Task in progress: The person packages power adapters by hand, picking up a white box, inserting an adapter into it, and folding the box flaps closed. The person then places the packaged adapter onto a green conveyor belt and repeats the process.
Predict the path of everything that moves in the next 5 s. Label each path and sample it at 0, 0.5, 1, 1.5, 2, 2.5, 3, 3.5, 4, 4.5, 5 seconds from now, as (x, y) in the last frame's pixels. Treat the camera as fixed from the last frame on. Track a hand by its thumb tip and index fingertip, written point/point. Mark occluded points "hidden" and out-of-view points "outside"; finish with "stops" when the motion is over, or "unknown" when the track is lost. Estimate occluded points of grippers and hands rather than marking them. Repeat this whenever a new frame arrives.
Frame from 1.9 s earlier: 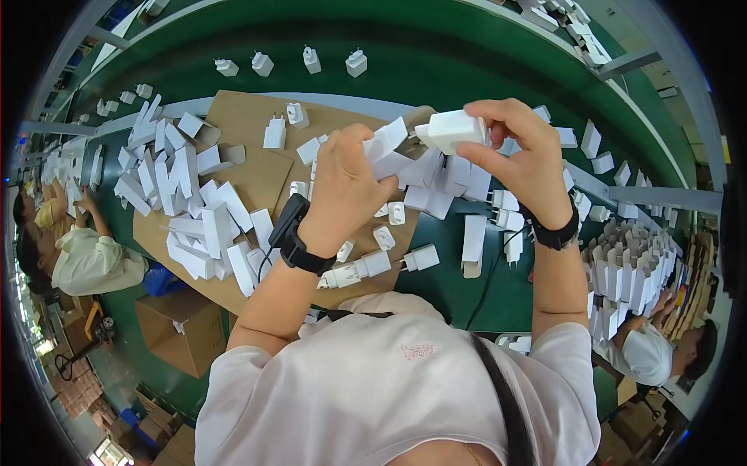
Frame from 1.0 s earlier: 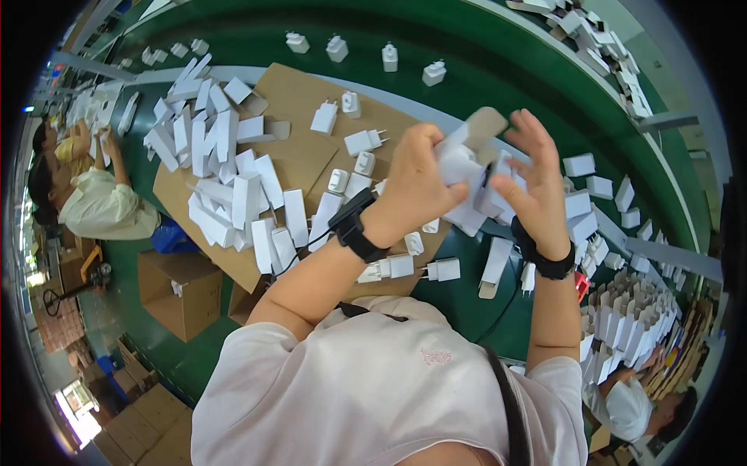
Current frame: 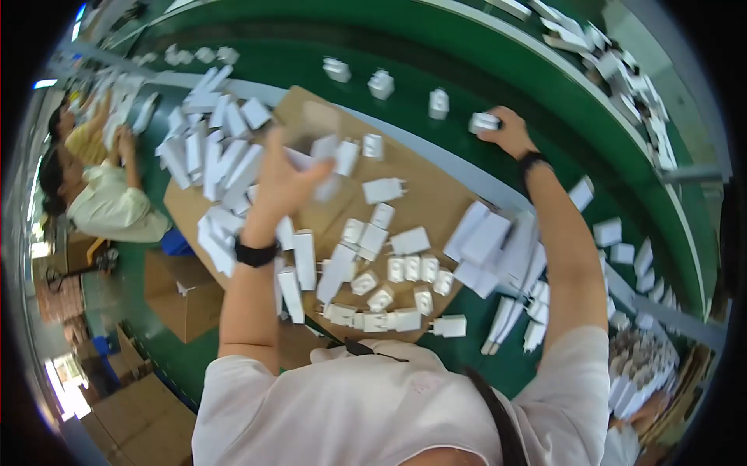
white power adapter: (484, 122) (521, 357) (568, 352) (511, 311) hidden hidden hidden hidden hidden hidden hidden
white power adapter: (438, 104) (438, 104) (438, 104) (438, 104) (438, 104) (498, 111) (506, 445) outside hidden hidden hidden
white power adapter: (381, 84) (381, 84) (381, 84) (381, 84) (381, 84) (381, 84) (381, 84) (381, 84) (381, 84) (381, 84) (477, 137)
small white box: (307, 157) (436, 227) (465, 234) (489, 229) (559, 193) (559, 193) hidden hidden hidden hidden hidden
small white box: (256, 113) (256, 113) (256, 113) (256, 113) (262, 120) (264, 119) (411, 229) (469, 312) (492, 273) hidden hidden
left hand: (331, 161)/(297, 135) (448, 254)/(417, 206) (469, 273)/(474, 246) (496, 274)/(492, 223) (251, 119)/(261, 100) (250, 125)/(261, 105) (432, 252)/(397, 201) (475, 314)/(460, 282) (477, 288)/(463, 248) (274, 230)/(283, 195) (286, 204)/(290, 203)
right hand: (483, 137)/(486, 114) (534, 242)/(558, 201) (554, 277)/(576, 260) (504, 262)/(545, 187) (556, 156)/(567, 121) (482, 135)/(491, 116) (569, 251)/(574, 220) (515, 316)/(539, 301) (513, 258)/(552, 191) (529, 138)/(536, 102) (510, 128)/(516, 114)

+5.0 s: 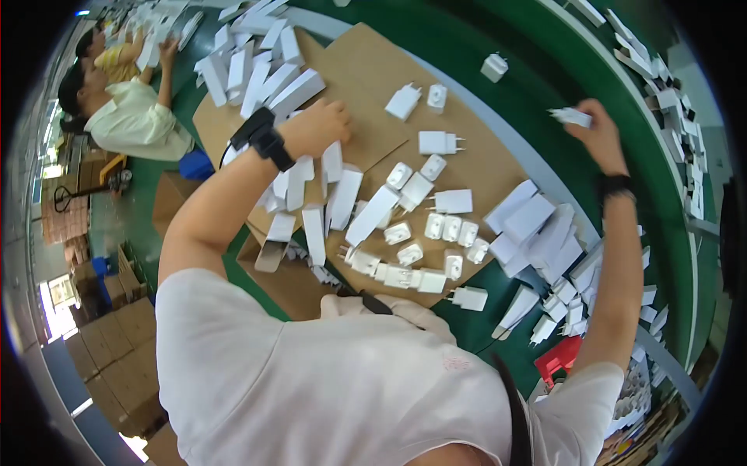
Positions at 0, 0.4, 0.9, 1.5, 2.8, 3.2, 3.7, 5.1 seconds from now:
white power adapter: (572, 116) outside outside (540, 435) hidden hidden hidden hidden
white power adapter: (494, 68) (494, 68) (494, 68) (494, 68) (494, 68) (545, 122) outside outside
small white box: (333, 157) (412, 145) (490, 304) (514, 288) hidden hidden hidden hidden
small white box: hidden (302, 246) (302, 246) (302, 246) (303, 253) (283, 218) (394, 218) (419, 325)
left hand: (329, 139)/(334, 139) (405, 175)/(403, 114) (462, 267)/(493, 279) (480, 255)/(513, 268) (292, 254)/(301, 234) (290, 231)/(304, 209) (414, 237)/(403, 167) (435, 337)/(409, 297)
right hand: (571, 124)/(579, 113) (620, 258)/(631, 224) (570, 340)/(610, 330) (563, 297)/(571, 285) (571, 135)/(589, 113) (555, 119)/(555, 112) (539, 304)/(545, 279) (504, 390)/(544, 364)

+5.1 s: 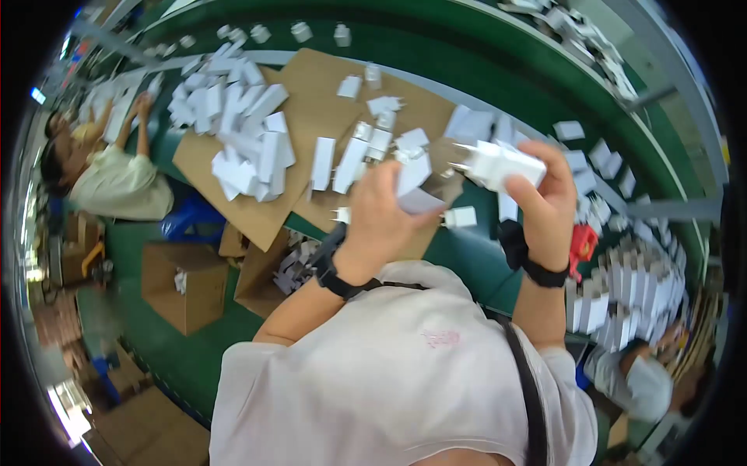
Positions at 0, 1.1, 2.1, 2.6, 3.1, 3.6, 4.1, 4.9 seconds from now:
white power adapter: (342, 35) (342, 35) (377, 33) outside (440, 35) (587, 39) (524, 53) hidden
small white box: (418, 186) (515, 97) (548, 107) hidden hidden hidden hidden hidden
small white box: (277, 123) (277, 123) (281, 102) (355, 69) (369, 113) (461, 134) (456, 143) (508, 91)
left hand: (439, 213)/(401, 166) (328, 134)/(308, 114) (280, 113)/(273, 97) (344, 76)/(323, 54) (348, 138)/(331, 117) (460, 165)/(450, 117) (447, 162)/(447, 130) (306, 106)/(295, 91)
right hand: (511, 179)/(525, 146) (528, 84)/(526, 76) (374, 57)/(383, 39) (464, 32)/(462, 22) (426, 66)/(436, 51) (532, 135)/(546, 115) (506, 151)/(517, 123) (518, 79)/(522, 71)

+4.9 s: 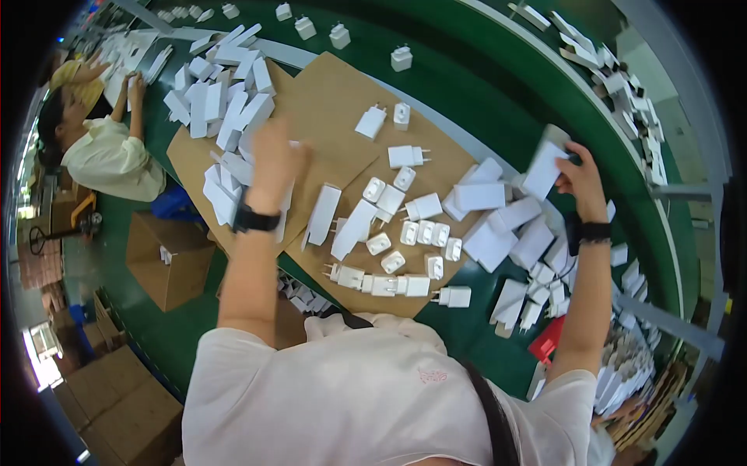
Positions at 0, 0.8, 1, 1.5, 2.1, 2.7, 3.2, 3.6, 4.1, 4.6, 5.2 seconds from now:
white power adapter: (402, 115) (383, 147) (495, 204) (528, 275) (557, 267) (533, 253) (513, 207) hidden hidden hidden hidden
white power adapter: (402, 57) (402, 57) (402, 57) (402, 57) (402, 57) (402, 57) (402, 57) (402, 57) (402, 57) (402, 57) (520, 120)
small white box: (544, 165) (607, 179) stops
small white box: hidden (295, 119) (385, 185) (492, 326) (487, 262) (499, 259) (513, 224) (524, 151) (584, 153) stops
small white box: hidden hidden hidden hidden hidden (504, 214) (495, 201) (489, 194) (484, 186) (463, 182) (428, 147)
left hand: (305, 142)/(295, 121) (277, 143)/(260, 108) (346, 219)/(344, 167) (463, 274)/(491, 272) (470, 269)/(470, 228) (471, 261)/(472, 231) (492, 248)/(478, 209) (497, 179)/(479, 138) (485, 175)/(488, 151) (447, 204)/(449, 169) (433, 178)/(411, 139)
right hand: (559, 157)/(565, 144) (383, 166)/(390, 141) (474, 214)/(468, 203) (501, 287)/(528, 258) (557, 283)/(573, 253) (522, 271)/(545, 232) (535, 238)/(551, 206) (528, 145)/(537, 106) (546, 172)/(547, 156) (528, 131)/(535, 100) (508, 144)/(514, 110)

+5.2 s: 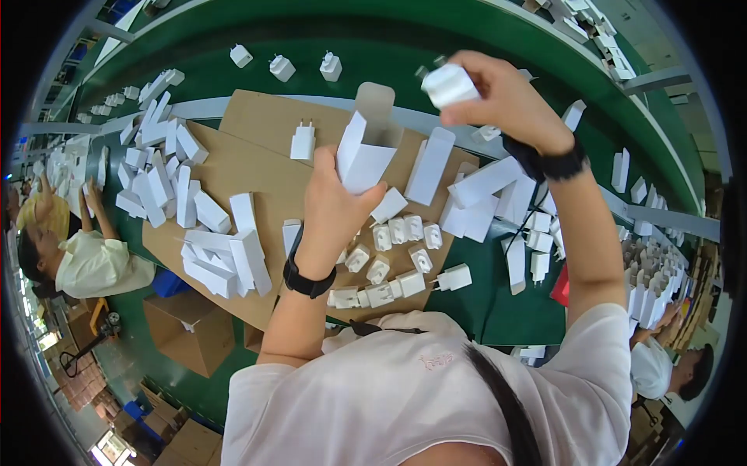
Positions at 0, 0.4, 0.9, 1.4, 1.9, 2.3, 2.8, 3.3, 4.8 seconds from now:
white power adapter: (448, 86) (470, 162) (411, 154) hidden hidden hidden hidden hidden hidden
white power adapter: (330, 66) (330, 66) (330, 66) (330, 66) (356, 62) (339, 255) (492, 315) (539, 372) hidden
small white box: (365, 151) (421, 171) (402, 164) (480, 87) (505, 91) (505, 91) (505, 91) (505, 91) hidden
small white box: (251, 262) (251, 262) (251, 262) (251, 248) (238, 243) (340, 193) (391, 215) (434, 209) (477, 86)
small white box: hidden hidden hidden hidden hidden hidden (215, 231) (215, 231) (209, 209)
left hand: (381, 184)/(344, 152) (414, 198)/(398, 161) (424, 194)/(392, 161) (267, 253)/(234, 234) (250, 236)/(227, 222) (356, 197)/(318, 159) (382, 197)/(400, 194) (395, 194)/(396, 182) (243, 210)/(215, 199)
right hand: (445, 120)/(439, 76) (467, 177)/(461, 136) (449, 170)/(454, 118) (480, 63)/(495, 44) (371, 80)/(385, 56) (432, 206)/(450, 120) (483, 275)/(502, 237) (485, 219)/(501, 211) (478, 67)/(487, 66)

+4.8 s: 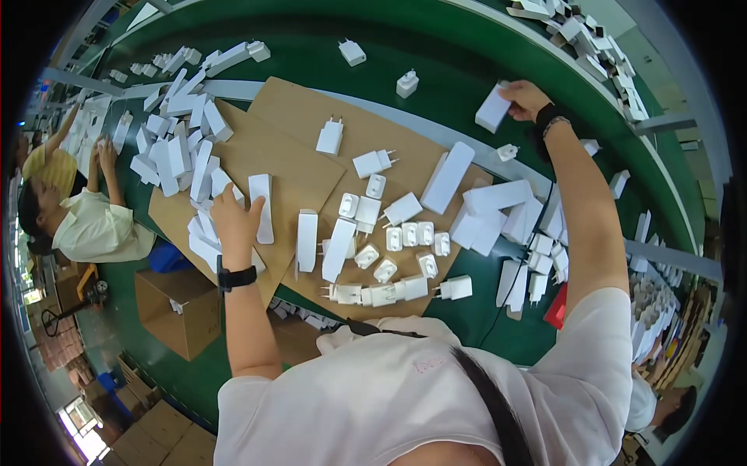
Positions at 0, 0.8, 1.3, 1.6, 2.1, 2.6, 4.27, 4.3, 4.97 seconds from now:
white power adapter: (407, 84) (439, 146) (524, 257) (519, 235) hidden hidden hidden hidden hidden
white power adapter: (353, 51) (353, 51) (353, 51) (353, 51) (353, 51) (353, 51) (524, 269) (525, 272) (526, 314)
small white box: (494, 107) (523, 129) (565, 167) (565, 167) (565, 167) hidden hidden hidden hidden
small white box: (225, 188) (302, 181) (437, 232) (441, 224) (455, 206) (482, 99) (562, 171) stops
small white box: hidden (229, 197) (229, 197) (229, 197) (229, 197) hidden (435, 264) (436, 269) (482, 312)
left hand: (257, 195)/(231, 180) (281, 208)/(264, 146) (424, 266)/(406, 204) (438, 256)/(431, 207) (440, 232)/(425, 201) (256, 178)/(237, 159) (449, 287)/(447, 244) (453, 292)/(452, 245) (487, 335)/(498, 296)
right hand: (498, 89)/(505, 89) (447, 177)/(436, 147) (518, 269)/(540, 236) (512, 241)/(540, 214) (491, 230)/(497, 200) (489, 85)/(496, 75) (561, 334)/(570, 281) (551, 340)/(571, 281) (531, 346)/(546, 325)

